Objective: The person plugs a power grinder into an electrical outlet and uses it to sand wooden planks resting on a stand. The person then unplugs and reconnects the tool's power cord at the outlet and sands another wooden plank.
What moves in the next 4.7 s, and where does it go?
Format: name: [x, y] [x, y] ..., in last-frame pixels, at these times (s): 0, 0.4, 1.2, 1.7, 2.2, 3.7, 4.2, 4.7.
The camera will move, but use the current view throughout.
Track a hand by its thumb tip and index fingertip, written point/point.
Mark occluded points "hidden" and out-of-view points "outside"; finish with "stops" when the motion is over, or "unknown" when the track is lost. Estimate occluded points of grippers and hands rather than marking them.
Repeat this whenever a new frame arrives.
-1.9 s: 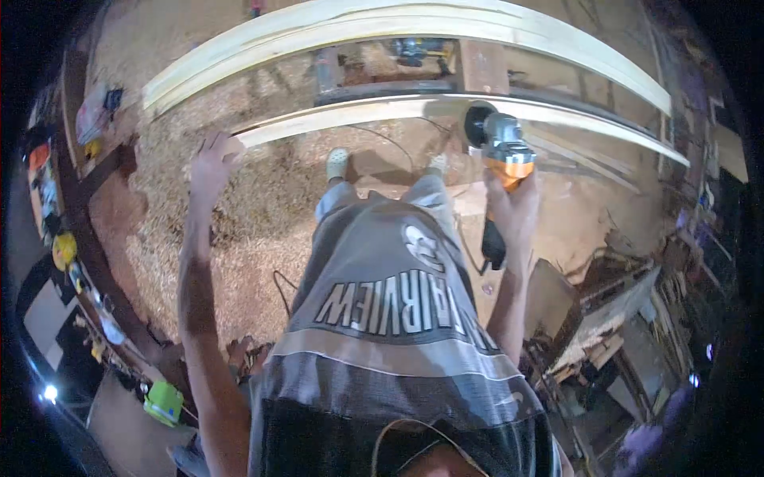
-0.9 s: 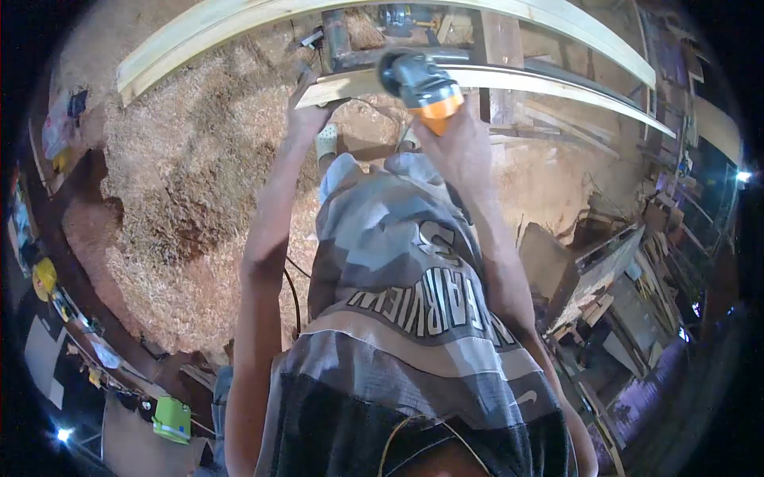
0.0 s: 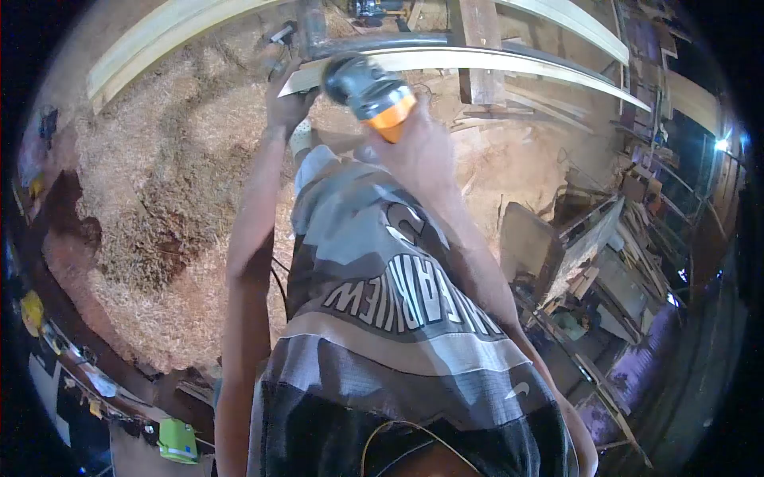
orange angle grinder: [388, 113] [496, 107] [553, 110] [509, 95] [570, 112] [401, 126] [305, 151] [497, 122]
long pale wooden plank: [477, 58] [471, 60] [491, 63] [490, 58] [502, 61] [442, 47] [437, 49] [458, 48]
left hand: [327, 83]/[315, 65] [326, 82]/[310, 67] [306, 87]/[293, 72] [293, 81]/[286, 70] [297, 85]/[281, 72] [271, 94]/[257, 83] [265, 99]/[255, 87] [226, 123]/[213, 111]
right hand: [371, 136]/[408, 111] [476, 109]/[505, 103] [540, 110]/[558, 113] [499, 102]/[508, 97] [557, 111]/[571, 117] [391, 140]/[419, 115] [308, 167]/[326, 133] [480, 128]/[511, 118]

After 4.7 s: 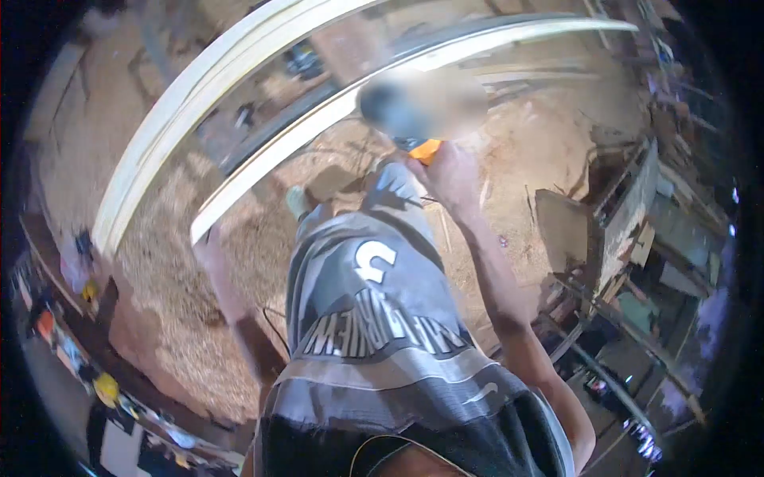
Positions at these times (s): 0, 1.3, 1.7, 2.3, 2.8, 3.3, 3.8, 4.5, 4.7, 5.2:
orange angle grinder: [421, 145] [443, 118] [368, 226] [443, 68] outside outside [509, 115] [410, 234] [443, 237] [406, 346]
long pale wooden plank: [388, 79] [337, 133] [286, 257] [308, 149] [315, 128] [309, 130] [292, 201] [255, 476] stops
left hand: [215, 224]/[202, 218] [224, 298]/[210, 296] [288, 275]/[268, 254] [291, 255]/[277, 231] [292, 259]/[277, 238] [290, 251]/[266, 231] [284, 257]/[265, 247] [410, 300]/[391, 276] [448, 292]/[429, 269] [473, 315]/[449, 303]
right hand: [405, 160]/[435, 134] [426, 137]/[455, 120] [359, 239]/[379, 214] [443, 84]/[456, 54] outside outside [518, 99]/[503, 99] [423, 202]/[398, 191] [431, 236]/[399, 226] [406, 372]/[385, 364]

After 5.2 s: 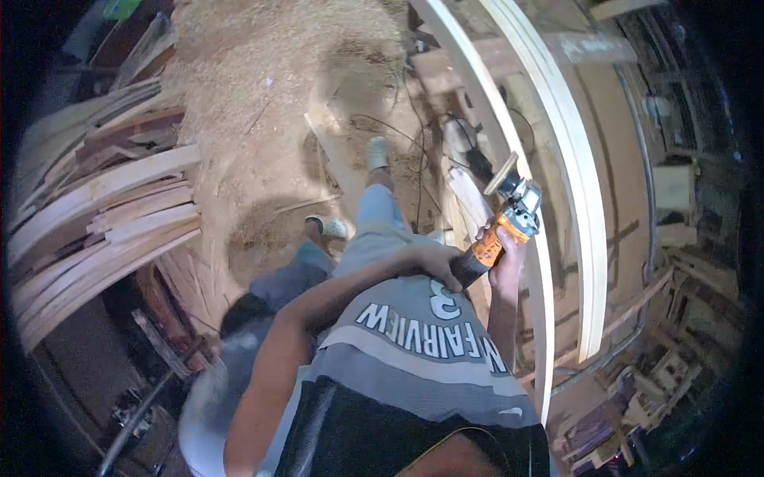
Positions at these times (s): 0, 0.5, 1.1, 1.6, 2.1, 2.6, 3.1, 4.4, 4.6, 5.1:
orange angle grinder: [493, 240] [460, 182] [297, 40] [352, 39] [359, 41] [361, 40] [360, 43] [357, 45] [356, 43] outside
white extension socket box: hidden [480, 64] [480, 64] [499, 104] [460, 114] [460, 107] [461, 119] stops
left hand: [460, 292]/[460, 277] [468, 251]/[466, 216] [330, 63]/[329, 68] [364, 48]/[358, 58] [369, 50]/[364, 57] [371, 49]/[365, 56] [369, 55]/[363, 60] [365, 56]/[359, 59] [365, 52]/[359, 56] outside
right hand: [499, 231]/[499, 219] [448, 195]/[453, 172] [463, 86]/[486, 93] [492, 110]/[501, 119] [458, 122]/[464, 133] [448, 103]/[460, 107] [459, 108]/[463, 111] [460, 102]/[465, 103] [455, 107]/[465, 108] outside

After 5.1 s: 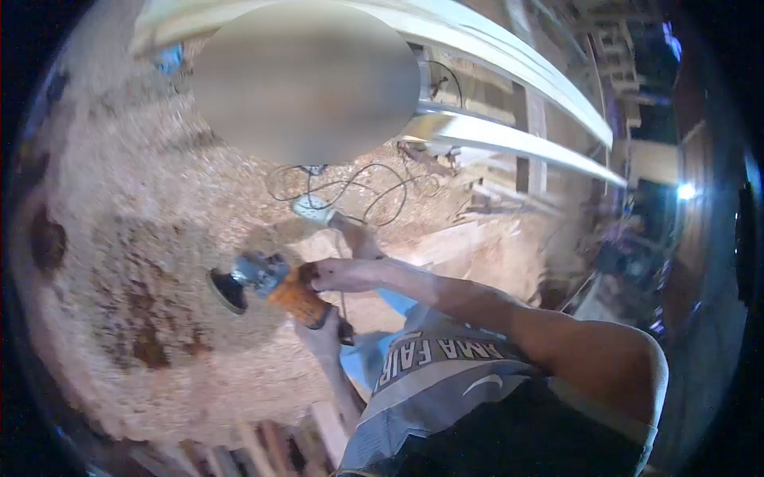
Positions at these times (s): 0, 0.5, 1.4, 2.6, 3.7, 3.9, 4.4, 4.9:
orange angle grinder: [294, 297] [542, 336] [546, 372] [558, 345] [505, 182] [481, 178] [404, 163] [486, 181]
long pale wooden plank: [531, 145] [531, 145] [524, 171] [552, 129] [569, 139] [567, 139] [561, 138] [576, 140]
left hand: [340, 321]/[322, 314] [401, 364]/[395, 329] [418, 164]/[411, 154] [395, 113]/[420, 78] [355, 156]/[345, 125] [369, 163]/[356, 128] [350, 144]/[343, 127] [367, 153]/[354, 121]
right hand: [314, 299]/[299, 292] [552, 342]/[541, 305] [563, 370]/[555, 359] [575, 338]/[566, 328] [494, 177]/[524, 173] [462, 183]/[505, 164] [386, 200]/[446, 164] [470, 185]/[512, 168]

